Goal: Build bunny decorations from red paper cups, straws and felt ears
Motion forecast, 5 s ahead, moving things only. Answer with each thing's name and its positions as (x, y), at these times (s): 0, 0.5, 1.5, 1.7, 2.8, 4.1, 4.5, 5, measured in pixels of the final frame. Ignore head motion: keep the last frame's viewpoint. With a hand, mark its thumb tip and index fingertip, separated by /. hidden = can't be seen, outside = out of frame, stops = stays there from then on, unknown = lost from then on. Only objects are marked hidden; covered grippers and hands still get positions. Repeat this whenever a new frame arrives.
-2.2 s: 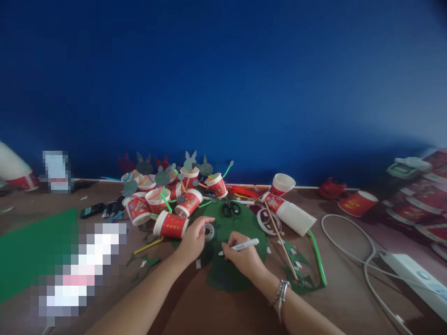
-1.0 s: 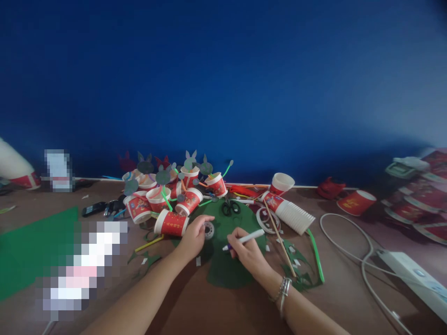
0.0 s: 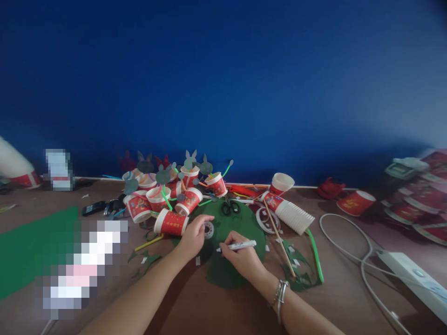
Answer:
white marker pen: (237, 247) (243, 247) (240, 255) (240, 255) (242, 254) (241, 254) (242, 253) (244, 247)
right hand: (223, 245)/(226, 251) (228, 246)/(231, 251) (228, 256)/(230, 260) (227, 257)/(229, 262) (230, 255)/(234, 259) (229, 257)/(232, 261) (229, 258)/(231, 262) (232, 254)/(235, 256)

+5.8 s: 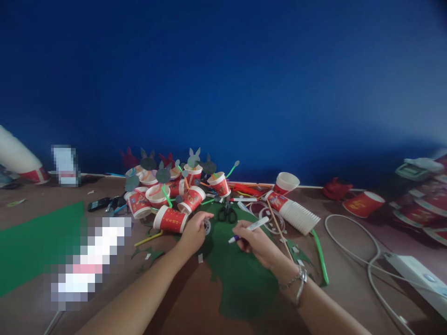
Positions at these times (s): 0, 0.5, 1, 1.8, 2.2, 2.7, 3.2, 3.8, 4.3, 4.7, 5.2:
white marker pen: (249, 230) (237, 238) (235, 240) (235, 239) (237, 240) (239, 239) (241, 238) (246, 233) (242, 236) (244, 232) (237, 243)
right hand: (233, 229)/(239, 237) (224, 233)/(231, 241) (221, 238)/(228, 243) (224, 236)/(230, 243) (225, 236)/(232, 243) (228, 235)/(234, 242) (231, 236)/(236, 241) (237, 233)/(242, 236) (233, 235)/(238, 239) (234, 230)/(240, 234) (222, 240)/(228, 246)

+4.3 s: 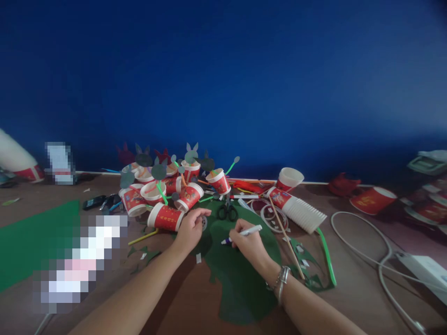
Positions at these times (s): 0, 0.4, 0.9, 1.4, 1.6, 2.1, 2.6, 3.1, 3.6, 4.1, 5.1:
white marker pen: (242, 234) (245, 231) (237, 242) (235, 244) (235, 245) (234, 246) (236, 245) (238, 244) (236, 245) (236, 241) (240, 238)
right hand: (233, 234)/(238, 238) (234, 229)/(240, 232) (221, 239)/(227, 245) (220, 244)/(228, 249) (219, 245)/(226, 250) (219, 245)/(226, 249) (222, 243)/(229, 248) (225, 244)/(230, 248) (222, 246)/(228, 250) (219, 237)/(225, 244) (225, 237)/(234, 243)

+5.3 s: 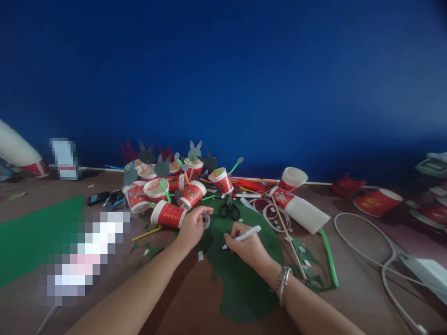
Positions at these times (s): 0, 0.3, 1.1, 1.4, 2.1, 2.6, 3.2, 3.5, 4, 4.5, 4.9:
right hand: (227, 236)/(236, 242) (227, 234)/(236, 242) (234, 236)/(241, 240) (232, 238)/(239, 242) (225, 234)/(234, 238) (222, 241)/(230, 246) stops

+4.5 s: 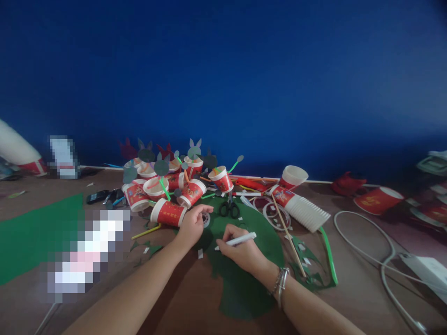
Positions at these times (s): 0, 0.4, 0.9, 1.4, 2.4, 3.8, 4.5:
white marker pen: (237, 241) (237, 241) (247, 235) (244, 233) (243, 234) (245, 234) (236, 242)
right hand: (220, 242)/(228, 247) (221, 241)/(228, 246) (228, 231)/(233, 234) (227, 232)/(236, 239) (227, 233)/(235, 241) (226, 231)/(235, 240) (217, 242)/(225, 247)

